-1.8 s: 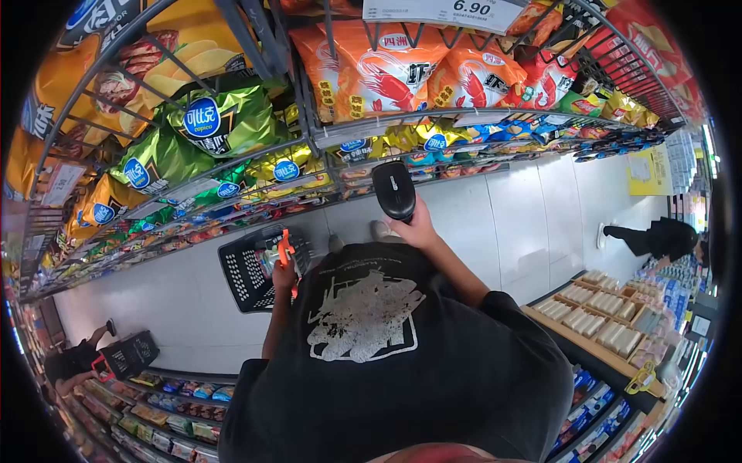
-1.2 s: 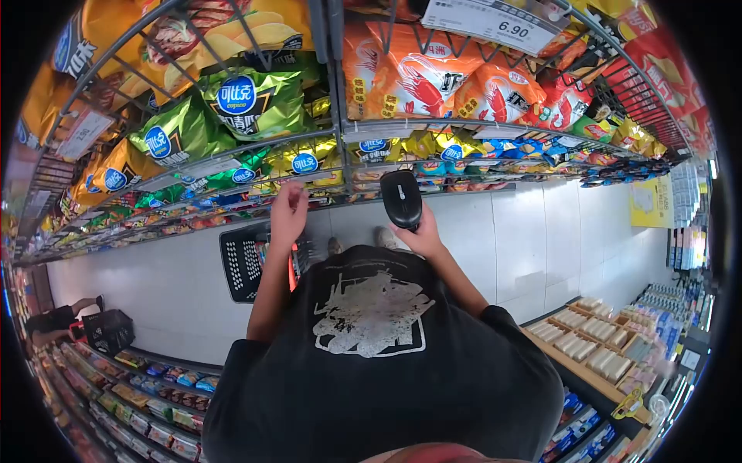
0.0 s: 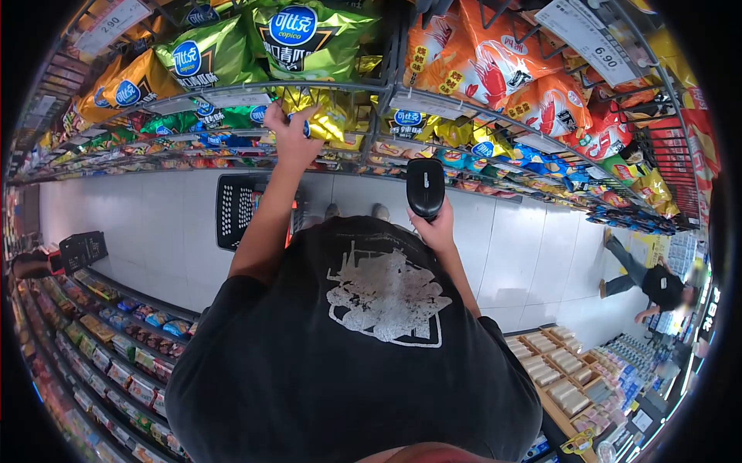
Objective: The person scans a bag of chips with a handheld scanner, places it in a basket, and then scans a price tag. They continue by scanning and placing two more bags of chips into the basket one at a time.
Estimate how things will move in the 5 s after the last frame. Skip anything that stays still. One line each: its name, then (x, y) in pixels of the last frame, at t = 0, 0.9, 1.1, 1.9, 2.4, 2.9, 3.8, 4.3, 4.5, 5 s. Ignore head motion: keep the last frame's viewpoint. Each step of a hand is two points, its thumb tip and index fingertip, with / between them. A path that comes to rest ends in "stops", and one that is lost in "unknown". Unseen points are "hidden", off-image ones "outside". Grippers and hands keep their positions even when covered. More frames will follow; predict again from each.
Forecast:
black handheld barcode scanner: (425, 186) (383, 191) (369, 198) (374, 197) (405, 176) (387, 172) (407, 180) (406, 188) (412, 191) (408, 185)
gold Copico chip bag: (311, 116) (245, 177) (240, 181) (264, 169) (357, 187) (331, 186) (267, 168) (274, 157) (271, 165) (284, 163)
left hand: (320, 128)/(314, 105) (217, 168)/(234, 145) (213, 170)/(229, 147) (230, 156)/(242, 136) (332, 178)/(319, 143) (303, 171)/(323, 157) (235, 175)/(245, 136) (249, 170)/(252, 133) (235, 172)/(247, 139) (245, 142)/(274, 123)
right hand: (410, 214)/(418, 191) (390, 220)/(381, 205) (380, 225)/(372, 215) (380, 225)/(378, 214) (386, 203)/(388, 187) (379, 203)/(376, 188) (423, 207)/(395, 188) (417, 222)/(395, 186) (423, 224)/(399, 185) (418, 219)/(397, 183)

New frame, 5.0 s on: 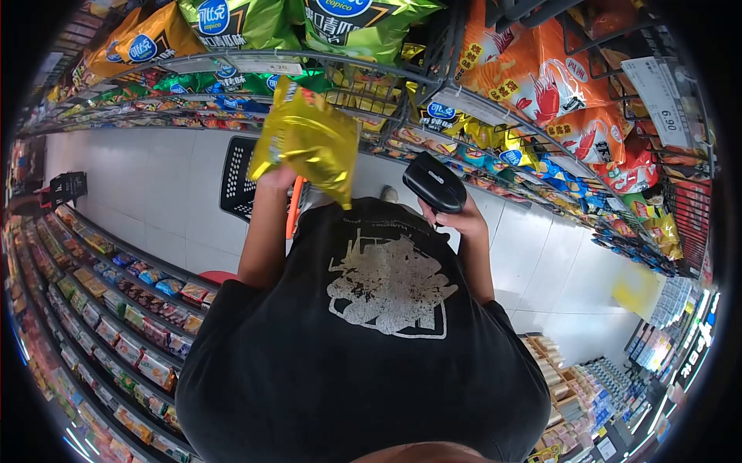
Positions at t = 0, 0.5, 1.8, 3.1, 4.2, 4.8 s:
black handheld barcode scanner: (435, 183) (435, 175) (457, 165) (418, 168) (439, 173) (429, 175)
gold Copico chip bag: (306, 139) (331, 119) (365, 93) stops
left hand: (267, 112)/(301, 95) (336, 141)/(307, 155) (356, 139)/(356, 121) (338, 132)/(327, 119) (353, 120)/(346, 121) (345, 117)/(346, 124)
right hand: (440, 221)/(423, 178) (433, 211)/(422, 174) (435, 188)/(441, 177) (400, 192)/(406, 180) (421, 193)/(426, 188) (411, 197)/(417, 189)

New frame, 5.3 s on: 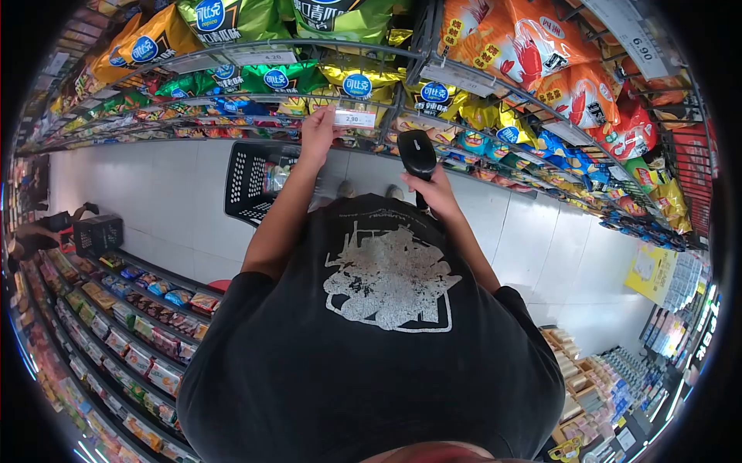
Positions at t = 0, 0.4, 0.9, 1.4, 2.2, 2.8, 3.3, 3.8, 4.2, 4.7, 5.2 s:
black handheld barcode scanner: (417, 153) (431, 155) (420, 154) (426, 155) (433, 157) stops
white price tag: (355, 118) (356, 119) (356, 118) (352, 119) (356, 118) (353, 118) (352, 118) (347, 118) (346, 116) (337, 113) (333, 113)
left hand: (332, 108)/(340, 110) (336, 113)/(341, 110) (337, 113)/(341, 113) (341, 112)/(335, 109) (354, 107)/(352, 114) (346, 108)/(348, 111) (329, 107)/(333, 107) (324, 107)/(328, 109) (321, 106)/(327, 110) (313, 103)/(320, 106) (316, 110)/(322, 114)
right hand: (401, 179)/(406, 167) (414, 177)/(418, 168) (405, 178)/(410, 171) (410, 177)/(415, 172) (417, 177)/(421, 172) (420, 177)/(425, 172) (420, 177)/(425, 174) (416, 178)/(421, 174) (415, 175)/(418, 170) stops

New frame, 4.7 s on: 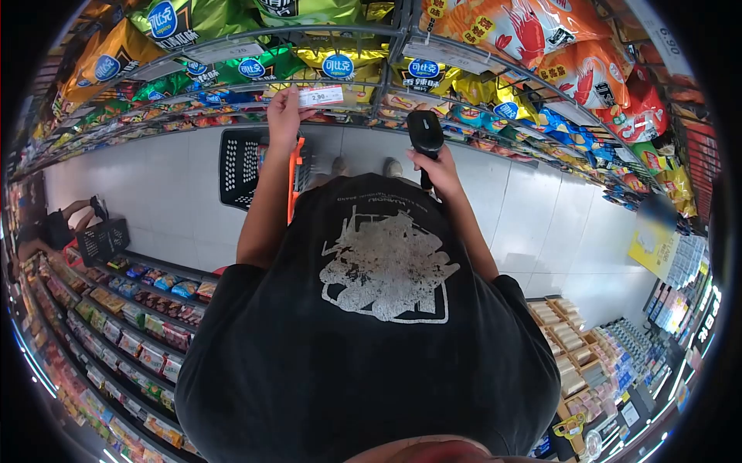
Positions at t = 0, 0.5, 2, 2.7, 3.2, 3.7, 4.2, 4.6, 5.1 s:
white price tag: (320, 96) (316, 97) (346, 98) (343, 98) (348, 99) (348, 99) (347, 98) (341, 89) (341, 89)
left hand: (293, 89)/(301, 91) (297, 96)/(304, 99) (339, 109)/(335, 94) (336, 107)/(332, 92) (363, 110)/(342, 86) (355, 113)/(348, 89) (351, 118)/(350, 94) (358, 130)/(358, 104) (228, 445)/(240, 436)

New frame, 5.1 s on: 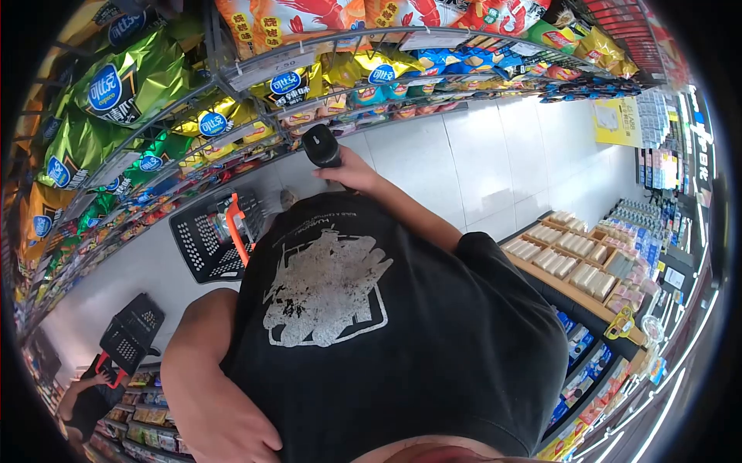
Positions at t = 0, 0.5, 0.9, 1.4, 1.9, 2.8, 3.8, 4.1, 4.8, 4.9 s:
black handheld barcode scanner: (321, 147) (325, 140) (306, 149) (280, 161) (294, 158) (337, 162) (467, 162) (475, 171) stops
black shopping basket with orange handle: (217, 235) (217, 235) (217, 235) (217, 235) (198, 241) (196, 244) (254, 223) (287, 214) (301, 212) (309, 213)
left hand: outside (238, 462)/(247, 454) (245, 455)/(259, 452) (194, 391)/(195, 386) (235, 234)/(238, 239) (224, 225)/(226, 226) (289, 205)/(284, 213) (332, 204)/(327, 209) (320, 210)/(313, 213) (327, 207)/(313, 207)
right hand: (316, 175)/(317, 160) (318, 168)/(320, 154) (303, 178)/(307, 166) (279, 187)/(284, 177) (283, 184)/(291, 177) (317, 180)/(325, 179) (455, 178)/(457, 170) (465, 186)/(467, 176) stops

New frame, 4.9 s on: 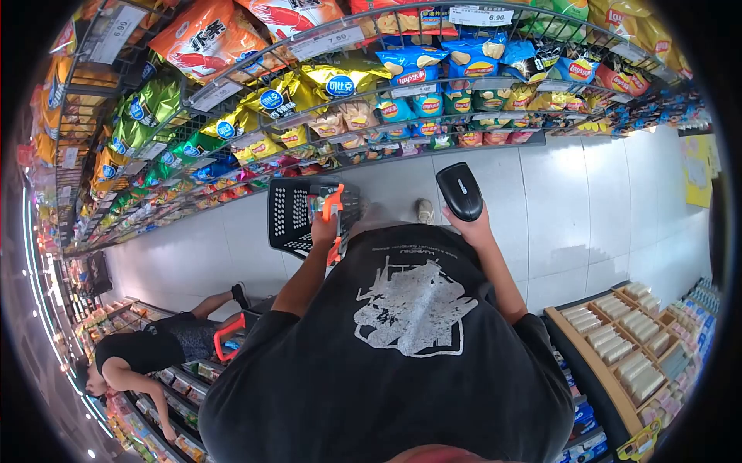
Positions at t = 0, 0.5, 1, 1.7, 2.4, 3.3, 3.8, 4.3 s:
black handheld barcode scanner: (460, 191) (462, 191) (485, 200) (482, 188) (481, 175) (462, 198) (455, 198) (449, 200)
black shopping basket with orange handle: (308, 215) (320, 230) stops
gold Copico chip bag: (343, 82) (343, 82) (341, 80) (335, 132) (414, 170) (350, 137) (344, 138) (338, 144)
left hand: (335, 215)/(325, 213) (371, 94)/(343, 63) (353, 88)/(328, 76) (333, 150)/(313, 139) (364, 176)/(397, 148) (360, 158)/(352, 144) (352, 159)/(344, 145) (349, 165)/(338, 149)
right hand: (443, 213)/(450, 202) (445, 212)/(452, 205) (465, 219)/(471, 215) (463, 207)/(467, 199) (448, 200)/(460, 172) (454, 228)/(454, 207) (449, 229)/(446, 205) (444, 232)/(440, 206)

